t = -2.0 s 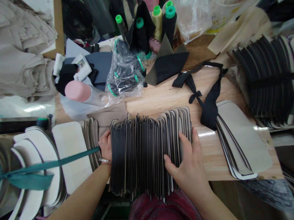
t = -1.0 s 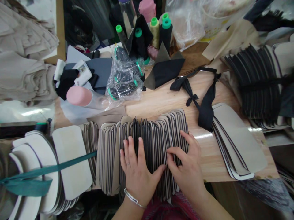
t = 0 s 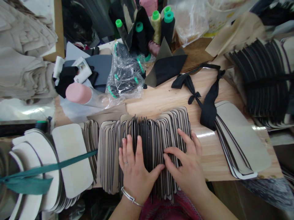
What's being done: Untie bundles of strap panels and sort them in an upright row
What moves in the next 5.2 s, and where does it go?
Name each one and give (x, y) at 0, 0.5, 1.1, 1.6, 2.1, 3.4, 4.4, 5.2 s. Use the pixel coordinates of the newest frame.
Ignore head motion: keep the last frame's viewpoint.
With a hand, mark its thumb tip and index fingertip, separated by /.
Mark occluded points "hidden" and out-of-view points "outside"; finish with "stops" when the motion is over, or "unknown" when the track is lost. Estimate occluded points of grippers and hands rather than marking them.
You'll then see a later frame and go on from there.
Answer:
left hand: (159, 161)/(139, 138) (160, 162)/(138, 139) (155, 162)/(136, 139) (151, 162)/(135, 139) (149, 163)/(134, 140) (140, 163)/(129, 142) (137, 163)/(129, 143) (132, 164)/(127, 144)
right hand: (168, 154)/(167, 152) (165, 155)/(164, 152) (164, 156)/(160, 153) (162, 156)/(160, 151) (160, 159)/(155, 156) (154, 159)/(152, 154) (147, 160)/(147, 157) (142, 161)/(143, 157)

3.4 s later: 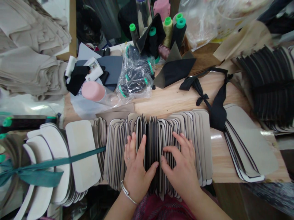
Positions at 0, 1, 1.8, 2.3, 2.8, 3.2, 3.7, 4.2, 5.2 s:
large stack of beige strap panels: (164, 150) (164, 149) (163, 150) (162, 149) (162, 150) (160, 150) (160, 150) (160, 150) (158, 148)
left hand: (152, 159)/(144, 138) (150, 159)/(144, 139) (145, 159)/(142, 140) (145, 159)/(141, 139) (145, 159)/(140, 139) (143, 159)/(139, 140) (140, 160)/(139, 140) (142, 161)/(140, 141) (136, 161)/(139, 153)
right hand: (167, 155)/(165, 150) (160, 156)/(160, 153) (155, 157)/(156, 153) (158, 155)/(158, 152) (158, 155)/(157, 151) (151, 158)/(153, 154) (152, 158)/(152, 154) (153, 156)/(152, 154) (147, 157)/(149, 155)

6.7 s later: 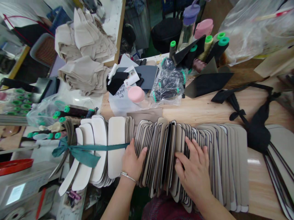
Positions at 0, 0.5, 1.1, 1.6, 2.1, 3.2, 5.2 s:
large stack of beige strap panels: (198, 160) (209, 165) (214, 161) (216, 157) (217, 157) (206, 158) outside
small stack of black-edged strap panels: (152, 154) (157, 158) (159, 157) (160, 156) (160, 156) (156, 157) hidden
left hand: (144, 148)/(134, 140) (148, 143)/(150, 133) (149, 139)/(151, 131) (151, 138)/(152, 130) (151, 139)/(152, 130) (147, 139)/(150, 131) outside/(204, 171)
right hand: (178, 159)/(176, 156) (178, 160)/(176, 156) (182, 156)/(179, 156) (186, 154)/(183, 152) (184, 154)/(182, 153) (175, 156)/(175, 154) unknown

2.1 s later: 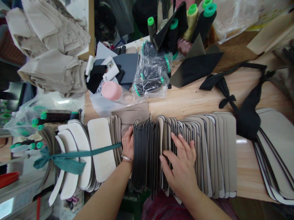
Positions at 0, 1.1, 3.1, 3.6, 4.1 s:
large stack of beige strap panels: (198, 156) (186, 159) outside (203, 172) (210, 178)
small stack of black-edged strap panels: (146, 156) (141, 158) hidden outside (263, 51)
right hand: (164, 156)/(162, 155) (155, 159)/(156, 155) unknown

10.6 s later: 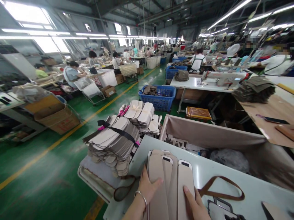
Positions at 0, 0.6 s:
large stack of beige strap panels: (169, 186) (175, 189)
left hand: (161, 180)/(144, 165) (163, 186)/(151, 167)
right hand: (188, 188)/(191, 183) (194, 195)/(196, 189)

